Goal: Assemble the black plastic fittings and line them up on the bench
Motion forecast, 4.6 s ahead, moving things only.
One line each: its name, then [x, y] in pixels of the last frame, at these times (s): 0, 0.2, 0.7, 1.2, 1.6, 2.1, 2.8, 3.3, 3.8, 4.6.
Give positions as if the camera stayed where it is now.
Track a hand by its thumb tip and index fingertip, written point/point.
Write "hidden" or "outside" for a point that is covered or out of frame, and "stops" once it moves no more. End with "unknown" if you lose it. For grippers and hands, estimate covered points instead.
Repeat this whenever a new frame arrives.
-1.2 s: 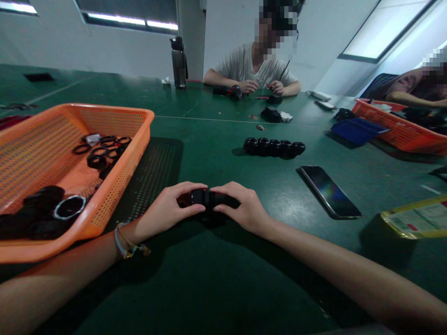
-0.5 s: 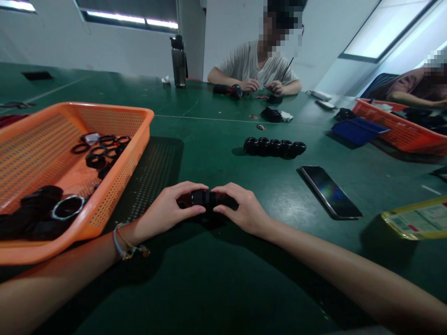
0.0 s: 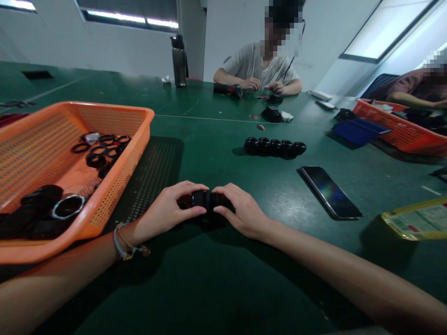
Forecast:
black plastic fitting: [208, 199] [208, 200] [208, 201] [208, 203] [209, 205] [209, 207] [210, 208] [210, 203] [210, 202] [210, 206]
left hand: [207, 209]/[208, 193] [207, 209]/[202, 195] [206, 211]/[205, 193] [210, 215]/[208, 197] [211, 217]/[208, 198] [211, 218]/[209, 199] [211, 220]/[207, 199] [209, 211]/[209, 194] [210, 214]/[209, 197] [214, 218]/[209, 199]
right hand: [214, 206]/[210, 198] [207, 218]/[207, 195] [210, 210]/[208, 193] [211, 216]/[208, 197] [210, 217]/[208, 199] [210, 219]/[207, 201] [209, 218]/[209, 205] [212, 214]/[208, 193] stops

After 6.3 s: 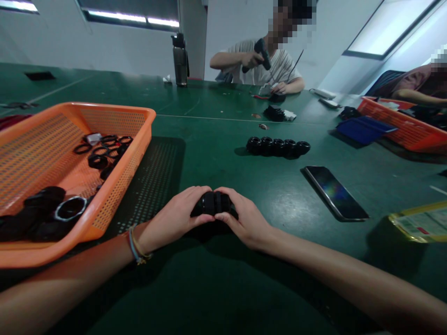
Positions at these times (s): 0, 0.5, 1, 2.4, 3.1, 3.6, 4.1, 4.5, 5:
black plastic fitting: [214, 203] [212, 201] [213, 203] [214, 203] [214, 204] [214, 204] [215, 203] [213, 201] [208, 189]
left hand: [216, 215]/[214, 195] [213, 211]/[213, 199] [213, 209]/[214, 201] [213, 212]/[213, 192] [217, 211]/[211, 208] [214, 212]/[215, 202] [217, 211]/[214, 203] [216, 211]/[215, 196] [201, 170]/[205, 192]
right hand: [215, 211]/[212, 196] [211, 219]/[211, 190] [215, 218]/[210, 196] [216, 220]/[211, 195] [214, 219]/[209, 196] [213, 218]/[209, 196] [218, 223]/[213, 195] [223, 187]/[217, 194] [218, 179]/[211, 184]

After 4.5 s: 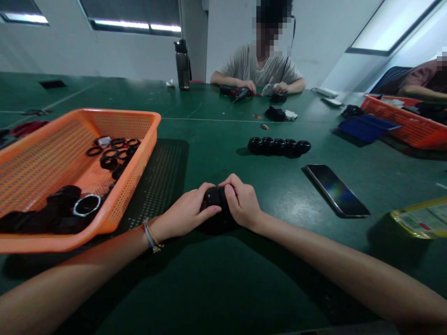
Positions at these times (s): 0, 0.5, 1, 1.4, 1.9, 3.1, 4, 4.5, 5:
black plastic fitting: [217, 198] [212, 187] [211, 193] [213, 193] [213, 192] [213, 192] [207, 185] stops
left hand: [219, 208]/[218, 194] [204, 169]/[209, 190] [201, 178]/[210, 189] [202, 180]/[210, 190] [201, 181]/[210, 190] [206, 183]/[206, 189] [193, 173]/[201, 183] [198, 178]/[202, 183] [196, 170]/[205, 187]
right hand: [226, 185]/[220, 192] [220, 177]/[214, 182] [222, 184]/[216, 190] [223, 184]/[217, 189] [222, 183]/[219, 189] [220, 181]/[219, 190] [205, 189]/[203, 179] [208, 187]/[206, 183] [205, 192]/[204, 177]

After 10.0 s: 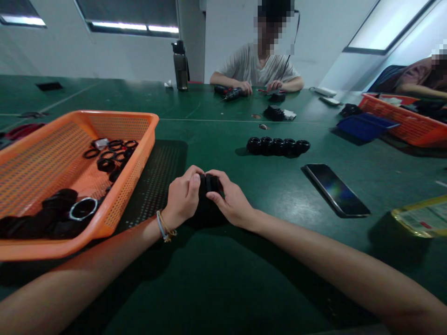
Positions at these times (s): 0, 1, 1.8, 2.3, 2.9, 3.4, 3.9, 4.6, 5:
black plastic fitting: [209, 184] [208, 185] [215, 189] stops
left hand: [197, 173]/[205, 181] [196, 175]/[205, 182] [209, 181]/[212, 182] [205, 175]/[210, 195] [206, 180]/[209, 184] [212, 178]/[214, 179] [204, 169]/[213, 186] [204, 177]/[208, 186] [206, 175]/[208, 186]
right hand: [204, 191]/[204, 177] [206, 190]/[207, 179] [220, 175]/[216, 186] [221, 184]/[215, 189] [222, 178]/[220, 186] [226, 174]/[219, 180] [220, 181]/[213, 183] [221, 177]/[217, 185] [219, 174]/[217, 184]

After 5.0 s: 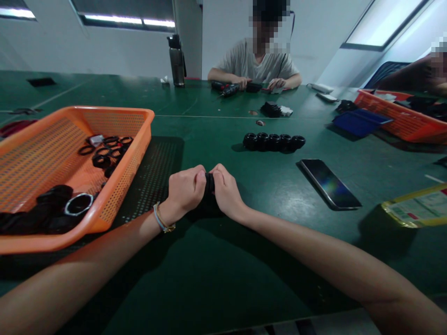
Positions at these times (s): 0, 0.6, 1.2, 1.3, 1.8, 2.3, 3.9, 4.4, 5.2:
black plastic fitting: [210, 182] [209, 172] [250, 145] [268, 139] [317, 140] [307, 147] [299, 150] stops
left hand: [201, 171]/[204, 182] [210, 171]/[201, 159] [206, 173]/[206, 167] [206, 173]/[206, 168] [208, 176]/[208, 171] [208, 176]/[208, 171] [52, 170]/[48, 176] unknown
right hand: [214, 170]/[212, 180] [203, 182]/[204, 168] [241, 148]/[249, 137] [259, 140]/[268, 133] [306, 141]/[318, 133] [294, 150]/[305, 146] unknown

